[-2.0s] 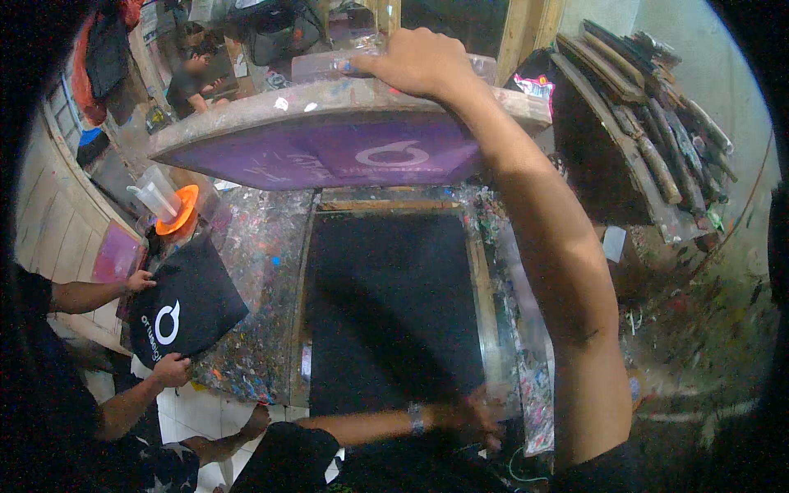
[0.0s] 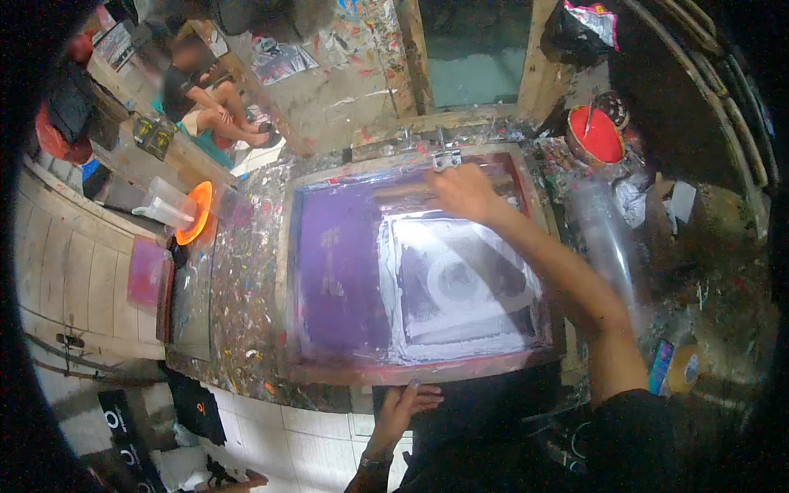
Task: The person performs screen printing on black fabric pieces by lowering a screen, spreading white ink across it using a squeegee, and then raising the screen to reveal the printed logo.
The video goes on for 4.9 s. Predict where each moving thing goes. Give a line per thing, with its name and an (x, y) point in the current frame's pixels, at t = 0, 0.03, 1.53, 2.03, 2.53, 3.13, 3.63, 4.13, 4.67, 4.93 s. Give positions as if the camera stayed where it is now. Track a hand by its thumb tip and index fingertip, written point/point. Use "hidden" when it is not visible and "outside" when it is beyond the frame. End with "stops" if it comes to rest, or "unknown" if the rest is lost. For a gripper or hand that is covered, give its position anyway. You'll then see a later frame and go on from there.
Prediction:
purple printing screen with wooden frame: (417, 265) (416, 266) (421, 264) (424, 264) (424, 264) (408, 94) (377, 118) (370, 115) (364, 97) (366, 94)
wooden squeegee: (441, 191) (438, 196) (467, 299) (473, 337) (477, 313) outside (412, 3) (421, 7) outside outside
black fabric piece: (475, 397) (475, 397) (475, 397) (475, 397) (475, 397) (462, 297) (458, 299) (456, 299) (461, 297) (462, 296)
left hand: (414, 380)/(420, 376) (414, 381)/(420, 376) (412, 377)/(426, 378) (408, 380)/(422, 379) (403, 390)/(393, 361) (375, 216)/(375, 205) (381, 195)/(381, 187) (390, 201)/(378, 173) (386, 205)/(382, 178) (384, 206)/(384, 183)
right hand: (426, 208)/(437, 189) (421, 209)/(432, 190) (461, 311)/(463, 291) (463, 348)/(462, 323) (463, 337)/(497, 300) outside (392, 14)/(460, 5) (402, 14)/(470, 11) outside outside

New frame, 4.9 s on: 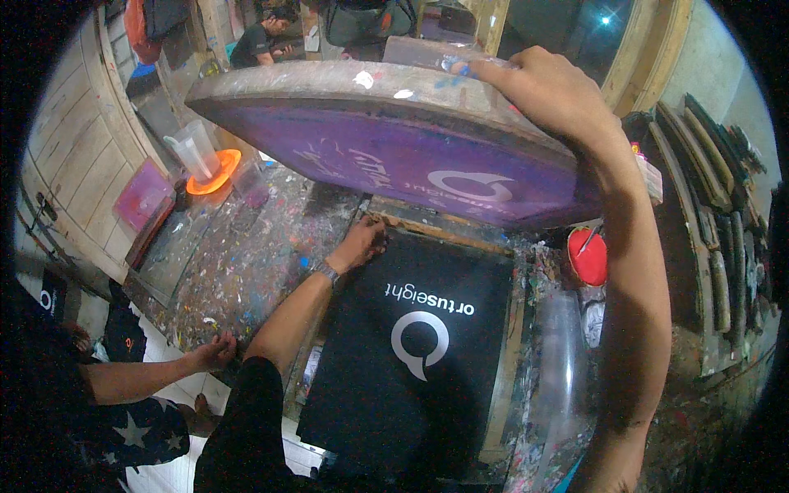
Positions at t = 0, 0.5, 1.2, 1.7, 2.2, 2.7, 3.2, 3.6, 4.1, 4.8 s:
purple printing screen with wooden frame: (413, 145) (381, 151) (437, 159) (431, 167) (424, 191) (442, 151) (443, 151) (436, 149) (435, 151) (401, 247)
wooden squeegee: (475, 64) (476, 75) (469, 68) (474, 71) (479, 73) (484, 76) (485, 72) (489, 69) (488, 72) (461, 201)
black fabric piece: (413, 351) (387, 345) (312, 375) (197, 334) (197, 334) hidden hidden hidden hidden hidden
black fabric piece: hidden hidden (427, 332) (409, 351) (417, 370) (422, 382) (423, 351) (419, 349) (413, 356) (386, 443)
left hand: (378, 247)/(386, 227) (301, 235)/(297, 222) (441, 436)/(447, 411) (402, 458)/(416, 448) (371, 446)/(385, 432) (419, 263)/(464, 251) (432, 320)/(450, 298) (379, 443)/(400, 418) (355, 461)/(364, 441) (351, 396)/(338, 347)
right hand: (474, 68)/(520, 89) (483, 75)/(528, 96) (463, 62)/(498, 65) (468, 53)/(494, 45) (457, 66)/(481, 45) (450, 70)/(476, 63) (450, 67)/(476, 72) (464, 51)/(490, 60) (450, 63)/(486, 68) (443, 219)/(488, 199)

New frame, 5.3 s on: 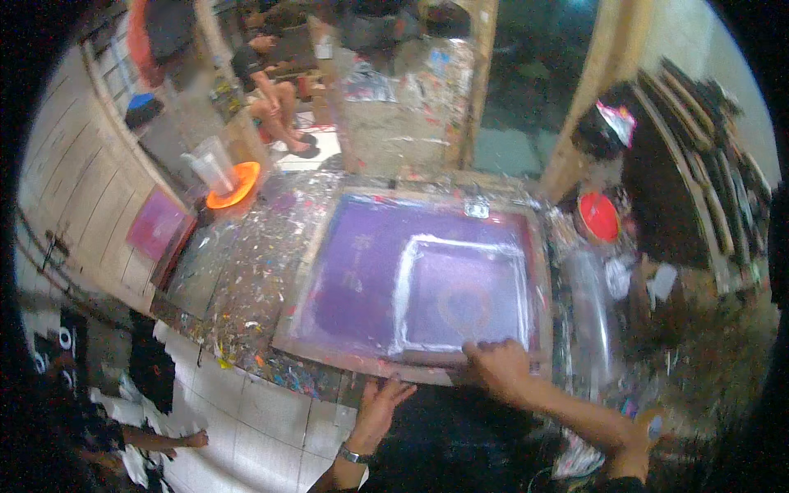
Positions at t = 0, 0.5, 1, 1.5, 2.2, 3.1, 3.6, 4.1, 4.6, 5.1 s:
purple printing screen with wooden frame: (417, 286) (411, 290) (415, 293) (420, 293) (431, 289) (457, 148) (449, 139) (447, 137) (427, 279) (434, 276)
wooden squeegee: (471, 360) (472, 307) (471, 262) (475, 241) (477, 356) (499, 189) (497, 70) (511, 69) (467, 328) (456, 340)
black fabric piece: (456, 413) (456, 413) (456, 413) (456, 413) (456, 413) (459, 320) (383, 319) (309, 308) (309, 308) hidden
left hand: (393, 377)/(390, 364) (399, 385)/(397, 382) (393, 384)/(395, 384) (390, 383)/(393, 380) (377, 377)/(388, 382) (363, 240)/(361, 223) (452, 364)/(452, 326) (479, 390)/(482, 349) (406, 383)/(401, 384) (414, 346)/(410, 327)
right hand: (476, 369)/(473, 354) (475, 311)/(483, 295) (472, 268)/(478, 255) (463, 252)/(473, 239) (459, 364)/(485, 350) (511, 71)/(531, 83) (501, 60)/(527, 66) (491, 56)/(528, 87) (505, 342)/(519, 328) (494, 358)/(508, 347)

